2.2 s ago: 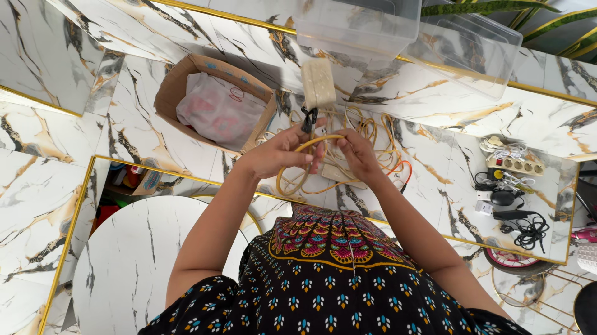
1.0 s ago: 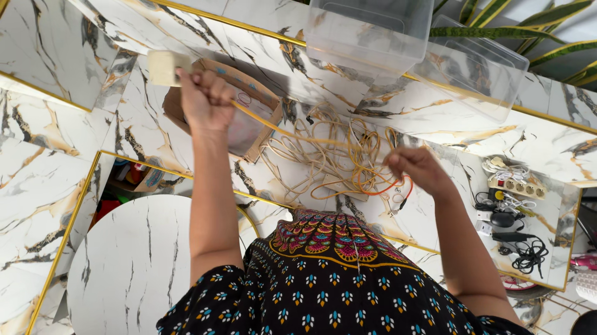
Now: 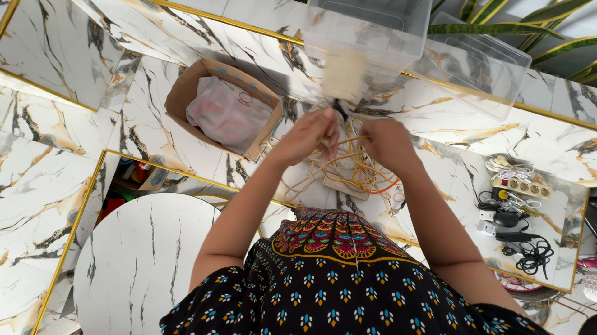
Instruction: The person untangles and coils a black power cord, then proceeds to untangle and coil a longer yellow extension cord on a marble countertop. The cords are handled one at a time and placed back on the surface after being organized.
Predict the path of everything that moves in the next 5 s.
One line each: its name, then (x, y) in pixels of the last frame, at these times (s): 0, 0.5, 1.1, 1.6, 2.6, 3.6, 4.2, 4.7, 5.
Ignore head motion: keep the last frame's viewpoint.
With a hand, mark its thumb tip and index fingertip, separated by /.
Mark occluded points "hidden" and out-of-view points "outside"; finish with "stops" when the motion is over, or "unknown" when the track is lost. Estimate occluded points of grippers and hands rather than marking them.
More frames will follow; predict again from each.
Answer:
yellow extension cord with cream socket box: (340, 141) (351, 141) (341, 131) (323, 116) (300, 137) (284, 148) (299, 157) (331, 179) (332, 182)
left hand: (329, 110)/(332, 131) (354, 129)/(351, 131) (332, 123)/(333, 136) (338, 118)/(318, 122) (251, 76)/(267, 89) (266, 105)/(271, 105) (283, 116)/(283, 118) (331, 145)/(330, 149) (348, 150)/(339, 156)
right hand: (359, 139)/(364, 137) (352, 137)/(362, 128) (362, 125)/(354, 123) (337, 132)/(336, 130) (336, 149)/(318, 150) (323, 166)/(315, 158) (321, 171)/(314, 159) (341, 180)/(328, 191) (324, 213)/(320, 201)

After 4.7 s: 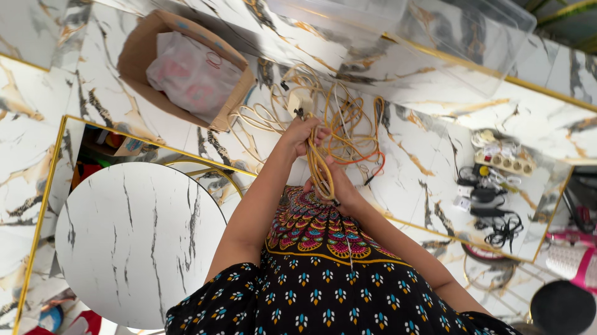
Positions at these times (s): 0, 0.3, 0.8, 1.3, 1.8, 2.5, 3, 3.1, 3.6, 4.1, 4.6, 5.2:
yellow extension cord with cream socket box: (316, 156) (317, 159) (317, 135) (308, 106) (325, 102) (301, 104) (253, 99) (249, 111) (282, 117) (326, 132) (331, 140) (319, 129)
left hand: (319, 118)/(317, 122) (337, 125)/(327, 131) (342, 119)/(324, 131) (318, 62)/(316, 56) (348, 54)/(341, 63) (290, 70)/(301, 94) (213, 58)/(231, 84) (212, 59)/(226, 88) (304, 104)/(291, 122) (336, 169)/(318, 155) (333, 160)/(322, 166) (320, 142)/(320, 128)
right hand: (326, 159)/(312, 171) (307, 193)/(304, 179) (330, 118)/(332, 109) (321, 111)/(315, 116) (312, 135)/(318, 137) (337, 106)/(321, 122) (321, 151)/(327, 150) (329, 144)/(336, 142) (333, 157)/(339, 143) (334, 153)/(342, 129) (369, 132)/(374, 123) (343, 100)/(347, 114)

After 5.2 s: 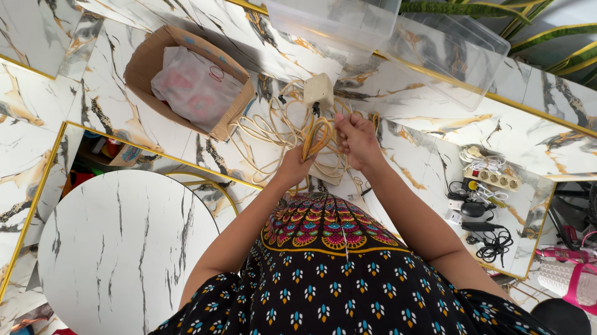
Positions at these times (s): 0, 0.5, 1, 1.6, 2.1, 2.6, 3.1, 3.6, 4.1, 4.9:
yellow extension cord with cream socket box: (315, 141) (328, 136) (335, 139) (311, 113) (259, 99) (319, 140) (356, 166) (330, 129) (338, 120) (279, 91)
left hand: (316, 154)/(317, 142) (334, 152)/(334, 158) (339, 153)/(340, 158) (322, 109)/(325, 118) (269, 73)/(268, 85) (329, 156)/(321, 156) (350, 198)/(345, 180) (340, 145)/(340, 146) (345, 132)/(348, 126) (300, 88)/(290, 90)
right hand: (339, 115)/(343, 128) (362, 105)/(341, 117) (349, 104)/(338, 120) (338, 111)/(317, 126) (343, 172)/(344, 165) (339, 190)/(352, 168) (380, 168)/(394, 149) (394, 113)/(388, 109) (350, 123)/(354, 105) (330, 183)/(333, 177)

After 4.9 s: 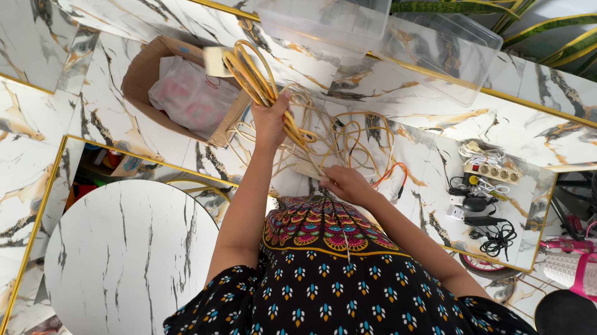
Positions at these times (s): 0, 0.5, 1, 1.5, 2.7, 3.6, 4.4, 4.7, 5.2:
yellow extension cord with cream socket box: (269, 98) (296, 144) (321, 154) (351, 175) (339, 150) (313, 121) (306, 126) (305, 126) (306, 139)
left hand: (288, 93)/(279, 96) (312, 159)/(304, 151) (331, 175)/(327, 166) (345, 206)/(346, 188) (346, 171)/(346, 154) (336, 125)/(329, 131) (312, 120)/(314, 109) (314, 109)/(315, 116) (306, 99)/(302, 101)
right hand: (326, 185)/(328, 179) (330, 211)/(332, 204) (360, 196)/(363, 187) (371, 174)/(385, 158) (363, 132)/(354, 122) (311, 179)/(309, 157) (313, 176)/(319, 165) (313, 173)/(323, 166) (315, 185)/(319, 169)

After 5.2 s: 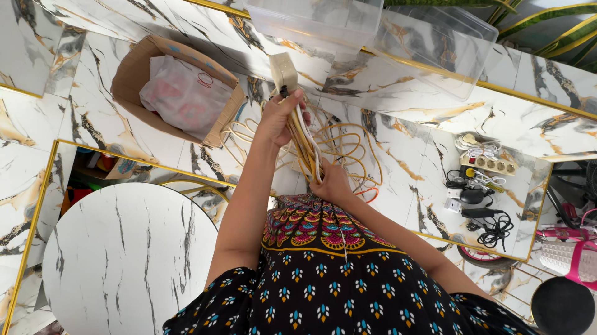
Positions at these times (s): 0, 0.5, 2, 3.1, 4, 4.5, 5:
yellow extension cord with cream socket box: (301, 135) (302, 134) (227, 96) (338, 161) (284, 146) (282, 144) (314, 138)
left hand: (300, 94)/(297, 97) (284, 87)/(301, 101) (251, 83)/(240, 88) (335, 196)/(328, 173) (287, 173)/(287, 166) (289, 172)/(285, 164) (322, 159)/(320, 145)
right hand: (312, 182)/(315, 165) (309, 176)/(316, 164) (328, 168)/(332, 167) (338, 185)/(357, 170) (341, 142)/(344, 126) (329, 130)/(334, 125) (340, 118)/(338, 124)

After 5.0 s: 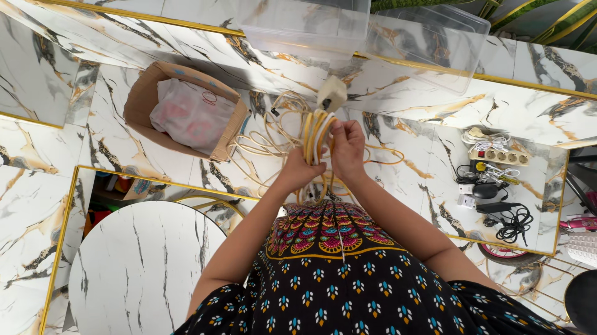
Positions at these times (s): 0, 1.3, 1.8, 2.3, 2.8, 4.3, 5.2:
yellow extension cord with cream socket box: (315, 144) (314, 127) (260, 109) (242, 104) (330, 155) (313, 153) (319, 152)
left hand: (325, 164)/(322, 150) (336, 143)/(331, 142) (281, 99)/(282, 104) (264, 96)/(248, 96) (337, 184)/(325, 160) (329, 168)/(321, 167) (329, 173)/(329, 160)
right hand: (340, 122)/(338, 128) (310, 180)/(315, 144) (344, 180)/(348, 173) (336, 205)/(342, 201) (335, 205)/(343, 194) (353, 148)/(346, 141) (336, 150)/(372, 111)

